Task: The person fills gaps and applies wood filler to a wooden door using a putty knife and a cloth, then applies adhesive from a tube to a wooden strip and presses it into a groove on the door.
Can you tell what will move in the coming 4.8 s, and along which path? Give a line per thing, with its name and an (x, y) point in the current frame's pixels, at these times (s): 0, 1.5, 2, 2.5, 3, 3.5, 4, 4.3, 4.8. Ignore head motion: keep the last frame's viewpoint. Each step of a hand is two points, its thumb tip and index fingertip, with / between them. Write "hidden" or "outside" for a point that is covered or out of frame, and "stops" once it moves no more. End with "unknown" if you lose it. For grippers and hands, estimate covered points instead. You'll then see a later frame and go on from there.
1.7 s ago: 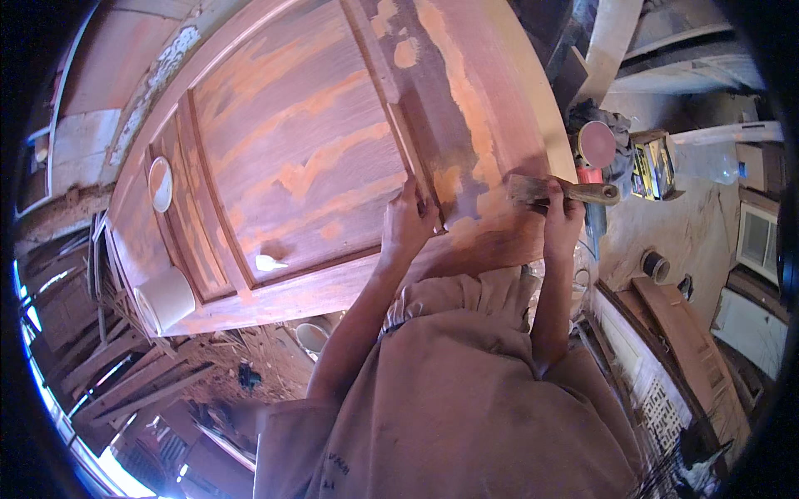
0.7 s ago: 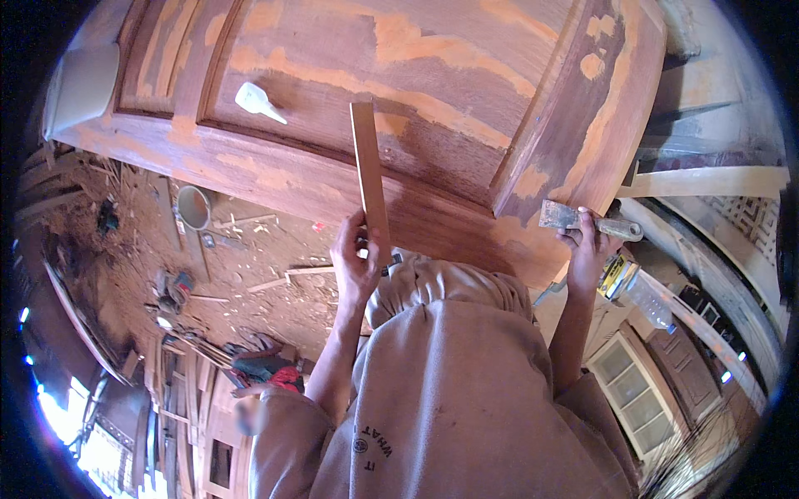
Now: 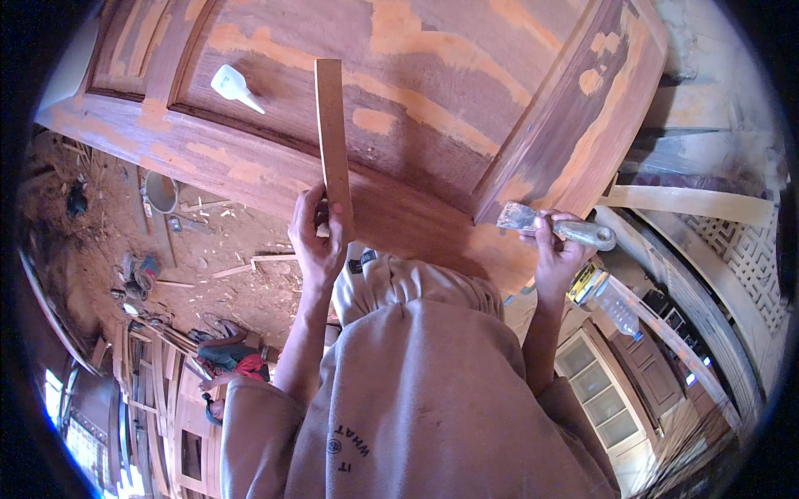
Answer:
thin wooden strip: (333, 150) (356, 150) (486, 143) (512, 142) (509, 137) (501, 135) stops
putty knife: (556, 226) (528, 240) (571, 224) (562, 236) (564, 243) (560, 237) stops
left hand: (335, 204)/(326, 182) (342, 198)/(342, 177) (446, 196)/(450, 166) (475, 190)/(481, 162) (482, 189)/(487, 156) (476, 187)/(476, 165) (474, 187)/(473, 167) (474, 189)/(474, 162) (476, 188)/(480, 157)
right hand: (543, 219)/(554, 213) (532, 241)/(535, 235) (569, 220)/(575, 214) (562, 233)/(565, 228) (563, 237)/(565, 234) (558, 233)/(562, 228) stops

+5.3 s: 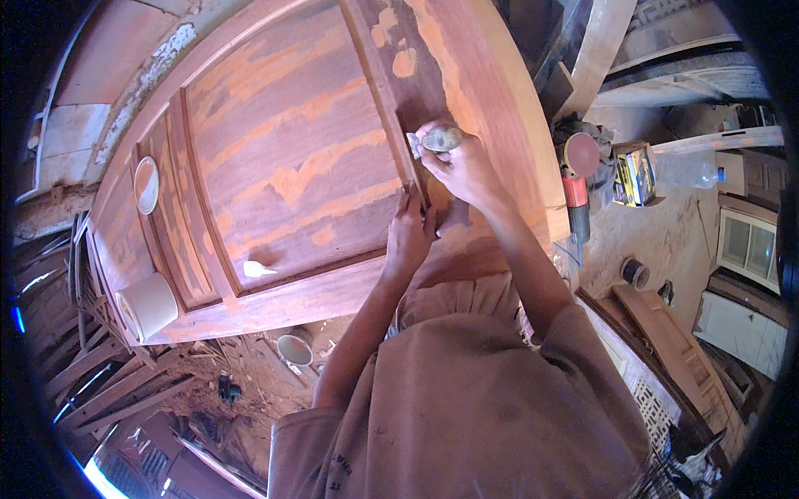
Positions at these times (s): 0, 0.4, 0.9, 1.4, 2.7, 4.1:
putty knife: (429, 141) (415, 150) (426, 166) (428, 150) (438, 168) (446, 178)
right hand: (422, 149)/(424, 136) (413, 163)/(415, 149) (418, 173)/(421, 159) (421, 163)/(425, 150) (430, 178)/(432, 164) (435, 187)/(440, 169)

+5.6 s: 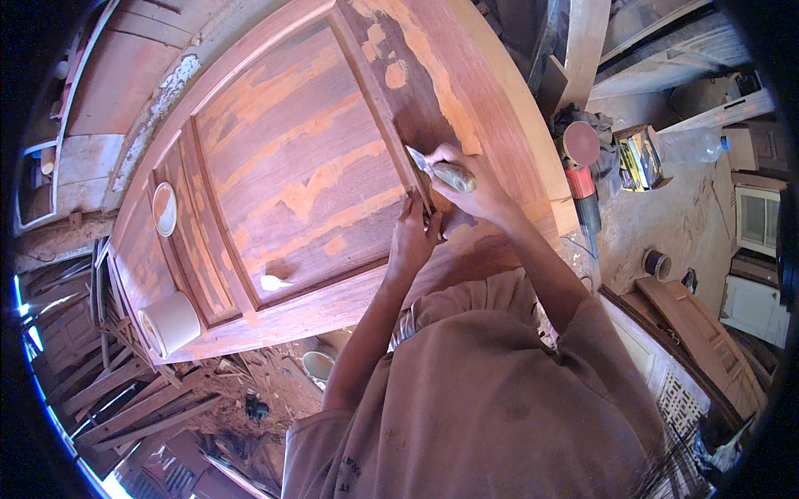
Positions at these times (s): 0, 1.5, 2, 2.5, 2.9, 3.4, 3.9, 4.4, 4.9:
putty knife: (439, 170) (461, 194) (443, 185) (435, 165) (434, 160) (439, 157) (443, 177) (444, 192) (448, 200)
left hand: (438, 215)/(422, 194) (444, 233)/(418, 190) stops
right hand: (433, 181)/(435, 164) (457, 209)/(458, 203) (444, 204)/(449, 200) (431, 183)/(438, 181) (432, 182)/(438, 179) (435, 175)/(438, 169) (432, 191)/(436, 180) (437, 205)/(436, 188) (439, 211)/(440, 194)

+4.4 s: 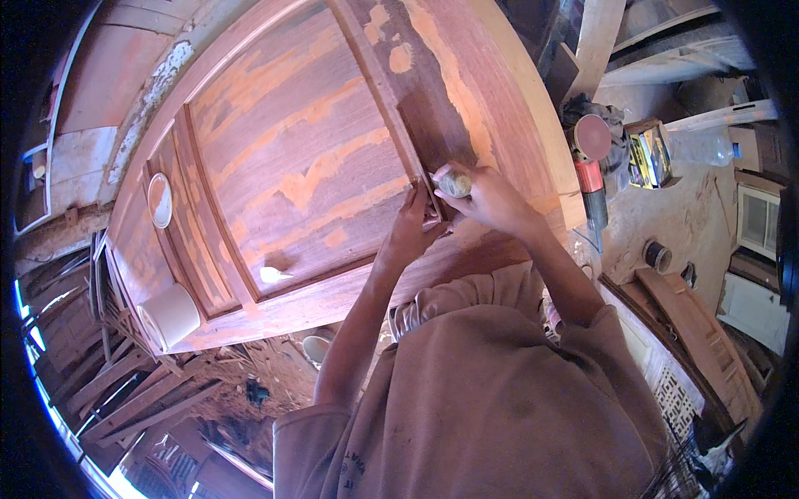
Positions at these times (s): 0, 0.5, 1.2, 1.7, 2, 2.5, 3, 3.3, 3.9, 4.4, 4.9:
thin wooden strip: (422, 166) (421, 162) (422, 162) (421, 160) (423, 160) (425, 159) (421, 160) (422, 158) (424, 159) (352, 191) (298, 304)
putty knife: (449, 183) (454, 192) (451, 193) (450, 187) (448, 187) (449, 194) (446, 190) (446, 187) (548, 175) (546, 171) (518, 160)
left hand: (447, 226)/(425, 181) (450, 226)/(425, 180) (453, 223)/(424, 178) (453, 224)/(426, 178) (450, 222)/(425, 175) (451, 223)/(430, 179) (454, 222)/(434, 180) (454, 221)/(432, 180) (442, 207)/(430, 193) (378, 231)/(373, 220) (320, 313)/(329, 310)
right hand: (442, 197)/(441, 179) (444, 203)/(445, 185) (440, 204)/(441, 183) (443, 204)/(441, 183) (442, 201)/(443, 186) (443, 204)/(442, 183) (442, 201)/(445, 185) (440, 199)/(442, 185) (537, 174)/(537, 163) (541, 171)/(538, 162) (511, 160)/(514, 152)

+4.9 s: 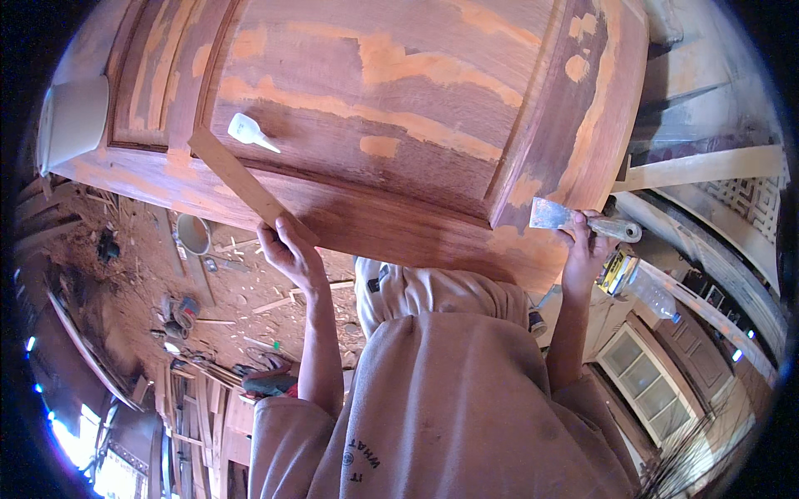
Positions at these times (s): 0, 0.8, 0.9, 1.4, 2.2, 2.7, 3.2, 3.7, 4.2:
thin wooden strip: (252, 188) (263, 176) (332, 144) (510, 133) (511, 147) (506, 146) stops
putty knife: (584, 221) (580, 218) (580, 220) (582, 253) (580, 257) (569, 243) (548, 192) (525, 178) (525, 183)
left hand: (278, 218)/(287, 219) (289, 212)/(297, 217) (345, 209)/(346, 214) (492, 168)/(492, 148) (488, 199)/(504, 147) (484, 201)/(495, 158) (487, 206)/(491, 170) (475, 208)/(496, 170) (477, 208)/(493, 172)
right hand: (582, 217)/(583, 211) (573, 212)/(575, 206) (574, 214)/(576, 208) (582, 248)/(579, 243) (581, 250)/(577, 244) (565, 236)/(564, 230) (538, 189)/(540, 189) (512, 184)/(526, 180) (515, 181)/(522, 177)

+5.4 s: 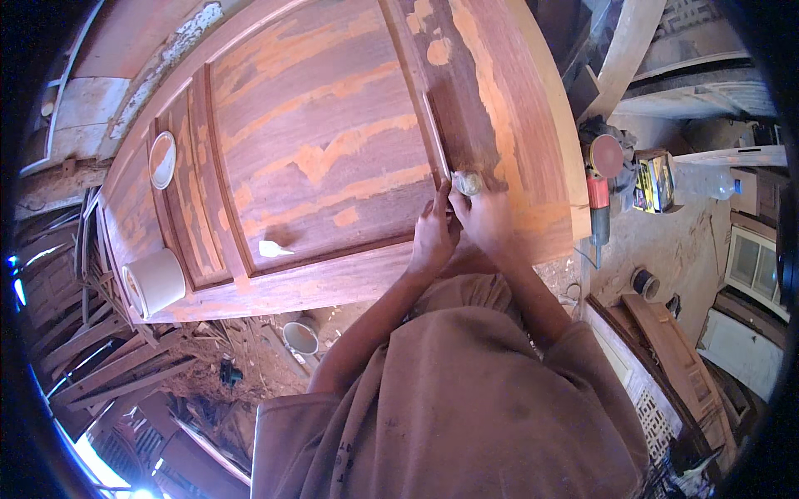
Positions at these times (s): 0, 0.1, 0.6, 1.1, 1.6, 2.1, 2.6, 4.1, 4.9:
putty knife: (464, 182) (465, 181) (466, 180) (533, 173) (554, 189) (530, 186) (473, 171) (543, 189) (550, 194)
left hand: (451, 222)/(444, 179) (451, 223)/(444, 180) (455, 220)/(445, 178) (460, 207)/(445, 179) (456, 208)/(445, 183) (455, 208)/(446, 182) (456, 212)/(445, 180) (453, 206)/(443, 180) (454, 196)/(446, 185)
right hand: (450, 191)/(465, 175) (450, 191)/(465, 174) (456, 186)/(461, 177) (515, 170)/(515, 165) (541, 181)/(536, 181) (514, 182)/(511, 180) (460, 180)/(465, 175) (527, 182)/(522, 180) (535, 188)/(532, 187)

